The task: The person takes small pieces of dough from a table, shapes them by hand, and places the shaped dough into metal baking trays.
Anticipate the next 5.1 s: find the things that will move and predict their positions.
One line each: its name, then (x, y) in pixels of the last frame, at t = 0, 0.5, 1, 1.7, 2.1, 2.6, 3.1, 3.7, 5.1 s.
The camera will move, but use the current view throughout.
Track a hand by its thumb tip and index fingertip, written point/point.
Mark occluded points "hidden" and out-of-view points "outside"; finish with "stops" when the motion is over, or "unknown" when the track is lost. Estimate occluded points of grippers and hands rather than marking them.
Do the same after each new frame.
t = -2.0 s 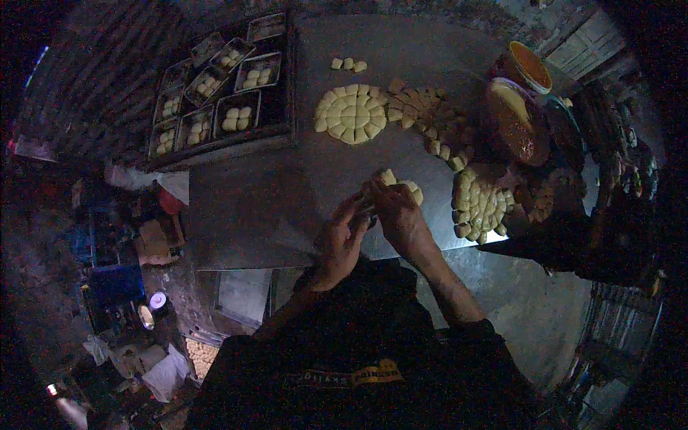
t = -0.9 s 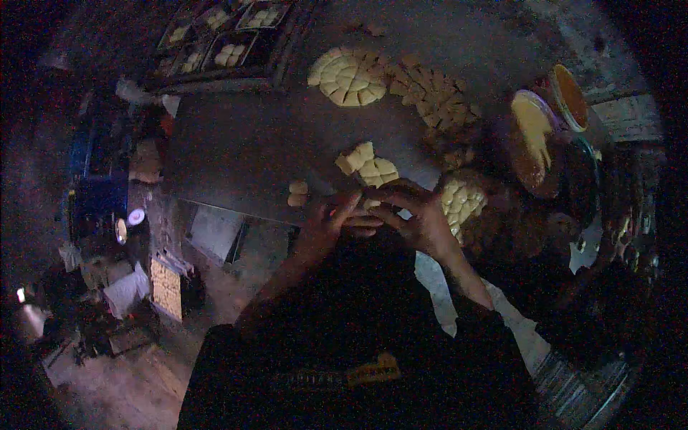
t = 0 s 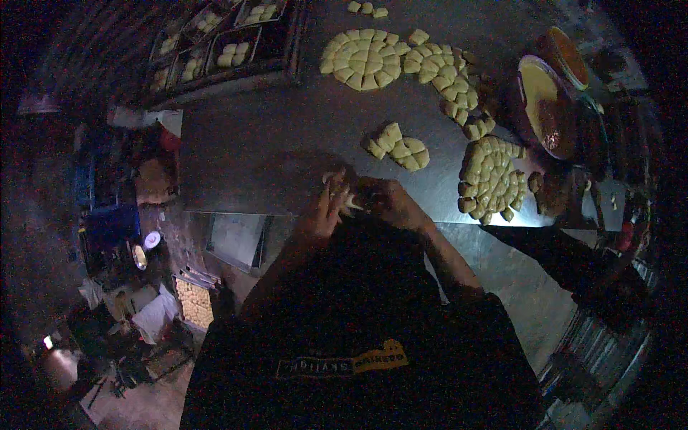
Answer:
small dough piece: (353, 202) (322, 191) (327, 190) (335, 189) stops
small dough piece: (393, 131) (393, 131) (401, 124) (448, 141) (540, 186) (556, 255) (593, 140) (586, 135) (408, 186)
left hand: (348, 201)/(340, 174) (333, 201)/(336, 162) (373, 189)/(368, 154) (409, 153)/(410, 142) (478, 182)/(481, 167) (520, 264)/(539, 233) (468, 202)/(470, 184) (413, 184)/(419, 174) (398, 191)/(402, 180)
right hand: (363, 209)/(355, 192) (339, 194)/(335, 178) (400, 135)/(395, 120) (435, 150)/(439, 117) (488, 194)/(504, 170) (495, 258)/(489, 247) (587, 141)/(587, 142) (582, 133)/(583, 137) (420, 212)/(419, 202)

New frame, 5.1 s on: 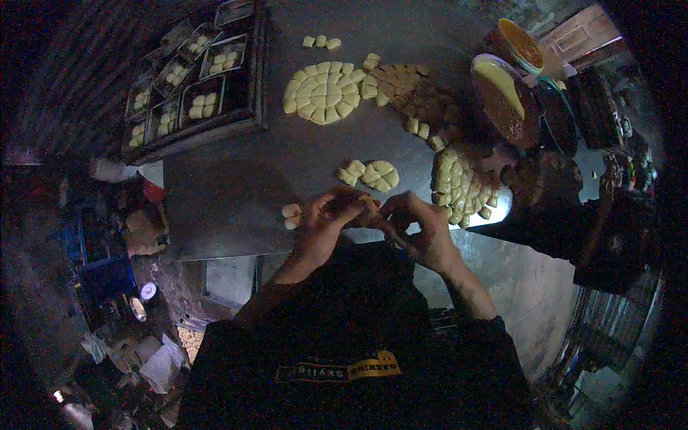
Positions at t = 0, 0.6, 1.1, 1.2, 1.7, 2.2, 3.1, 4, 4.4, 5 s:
small dough piece: (368, 204) (392, 210) (375, 230) (351, 234) (308, 204) (279, 129) (235, 4) stops
small dough piece: (333, 44) (333, 44) (333, 44) (333, 44) (333, 44) (333, 44) hidden (340, 173) (431, 232) (466, 127)
left hand: (362, 210)/(364, 199) (383, 207)/(388, 200) (375, 230)/(372, 215) (355, 232)/(354, 218) (271, 218)/(269, 210) (259, 216)/(258, 203) (204, 256)/(209, 245) (323, 179)/(323, 167) (451, 233)/(457, 215) (463, 203)/(437, 159)
right hand: (385, 226)/(382, 216) (410, 218)/(403, 201) (385, 230)/(372, 211) (372, 244)/(357, 225) (317, 206)/(308, 188) (307, 225)/(290, 211) outside (343, 177)/(345, 160) (430, 228)/(442, 206) (490, 144)/(488, 136)

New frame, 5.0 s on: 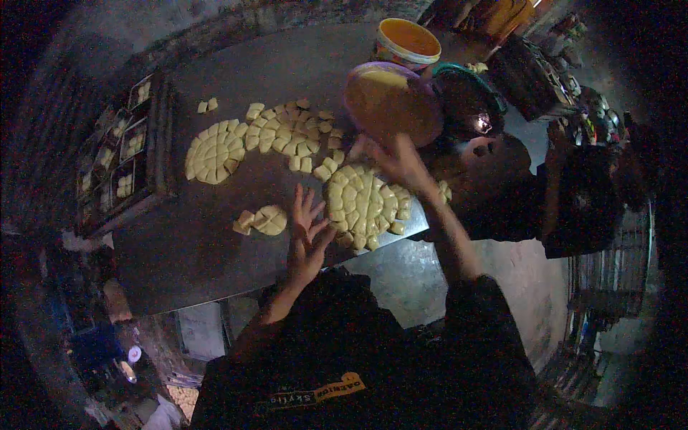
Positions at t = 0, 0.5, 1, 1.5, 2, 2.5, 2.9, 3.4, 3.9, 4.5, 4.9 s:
small dough piece: (358, 148) (378, 118) (296, 230) (247, 247) (250, 275) (265, 255) (270, 262) (220, 272) (221, 269) stops
small dough piece: (247, 218) (247, 218) (247, 218) (247, 218) (247, 218) (247, 218) (247, 218) (247, 218) (247, 214) (256, 222) (314, 257)
left hand: (330, 229)/(303, 193) (275, 242)/(268, 222) (258, 246)/(266, 230) (234, 261)/(234, 246) (239, 276)/(241, 266) (253, 253)/(261, 245) (275, 273)/(272, 257) (209, 262)/(204, 247) (234, 280)/(226, 263) (250, 232)/(251, 217) (331, 252)/(338, 229)
right hand: (366, 160)/(367, 151) (381, 133)/(382, 120) (301, 207)/(292, 196) (261, 261)/(243, 247) (259, 278)/(253, 268) (278, 261)/(264, 248) (273, 271)/(265, 260) (233, 277)/(220, 263) (260, 217)/(249, 213) (268, 231)/(263, 215) (317, 254)/(315, 239)

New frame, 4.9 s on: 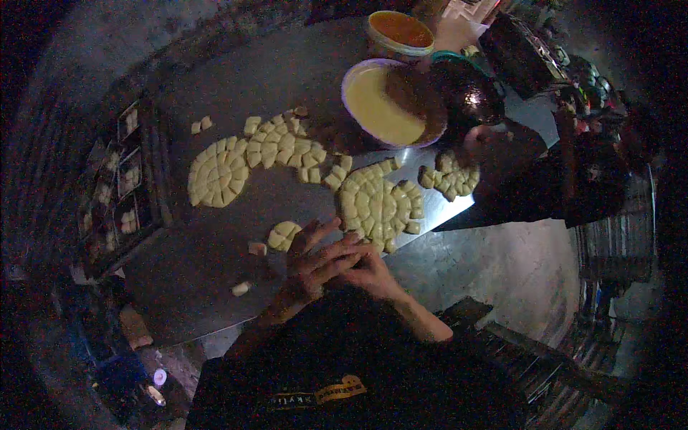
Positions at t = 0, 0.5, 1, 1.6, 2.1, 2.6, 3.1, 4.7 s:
small dough piece: (335, 275) (359, 133) (388, 34) (328, 83) (230, 267) (236, 312) (253, 291) (248, 281)
left hand: (350, 268)/(355, 245) (353, 228)/(298, 185) (255, 291)/(234, 277) (259, 246)/(264, 232) (239, 282)/(238, 268) (240, 297)/(244, 288) (255, 285)/(258, 278) (254, 283)/(243, 265)
right hand: (336, 268)/(332, 254) (372, 143)/(363, 141) (387, 43)/(391, 40) (338, 99)/(337, 95) (247, 270)/(236, 257) (264, 320)/(249, 313) (276, 286)/(261, 273) (268, 248)/(258, 240)

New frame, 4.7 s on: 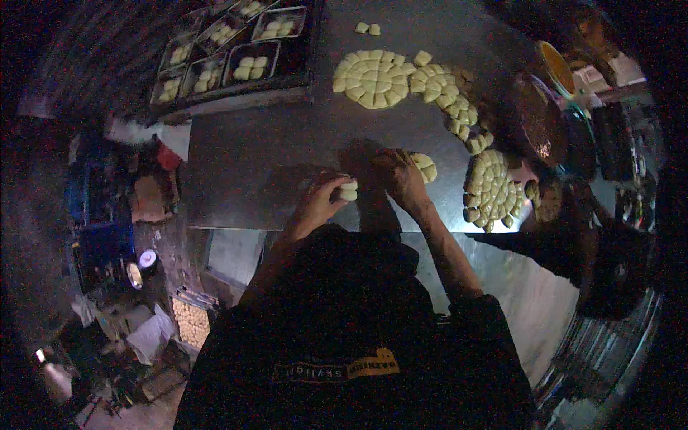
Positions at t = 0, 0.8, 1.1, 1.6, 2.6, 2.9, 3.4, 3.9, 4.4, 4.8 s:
small dough piece: (389, 163) (462, 243) (515, 248) (572, 138) (454, 193) (397, 184) (366, 213) (421, 203) (439, 225) (384, 223)
left hand: (348, 200)/(348, 177) (458, 247)/(466, 228) (503, 263)/(520, 216) (442, 190)/(414, 158) (414, 184)/(423, 184) (373, 198)/(372, 186) (360, 194)/(364, 191) (405, 201)/(404, 192) (426, 233)/(419, 209) (372, 222)/(376, 209)
right hand: (382, 173)/(378, 161) (438, 238)/(439, 224) (483, 250)/(469, 249) (572, 147)/(572, 142) (461, 176)/(443, 176) (399, 193)/(396, 181) (384, 225)/(379, 210) (425, 212)/(423, 194) (436, 231)/(430, 217) (397, 246)/(383, 234)

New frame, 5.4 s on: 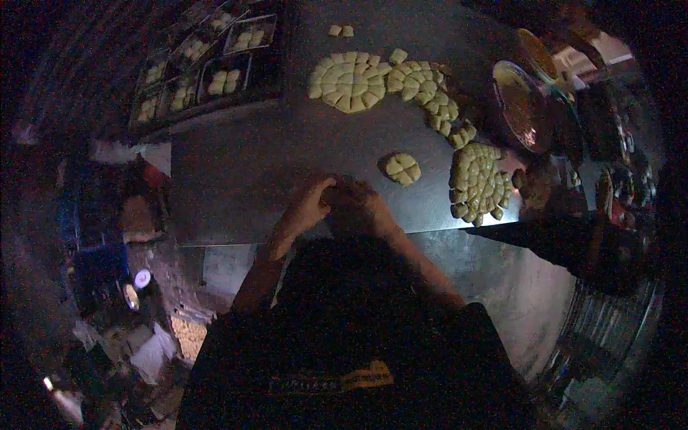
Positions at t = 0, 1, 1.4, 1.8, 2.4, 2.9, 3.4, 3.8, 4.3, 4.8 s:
dough wedge: (412, 173) (484, 196) (482, 180) (504, 225) (497, 114) (497, 124) (365, 178) (390, 193) (438, 168) (440, 182)
left hand: (331, 207)/(335, 180) (426, 186)/(426, 168) (457, 194)/(459, 168) (492, 237)/(507, 196) (421, 197)/(391, 163) (393, 200)/(395, 186) (353, 197)/(352, 187) (369, 187)/(373, 178) (415, 174)/(411, 168) (431, 192)/(420, 180)
right hand: (340, 207)/(337, 193) (469, 191)/(480, 178) (459, 199)/(471, 179) (480, 232)/(471, 227) (513, 117)/(510, 109) (487, 122)/(484, 123) (373, 188)/(365, 167) (402, 214)/(394, 197) (435, 188)/(431, 164) (436, 196)/(430, 184)

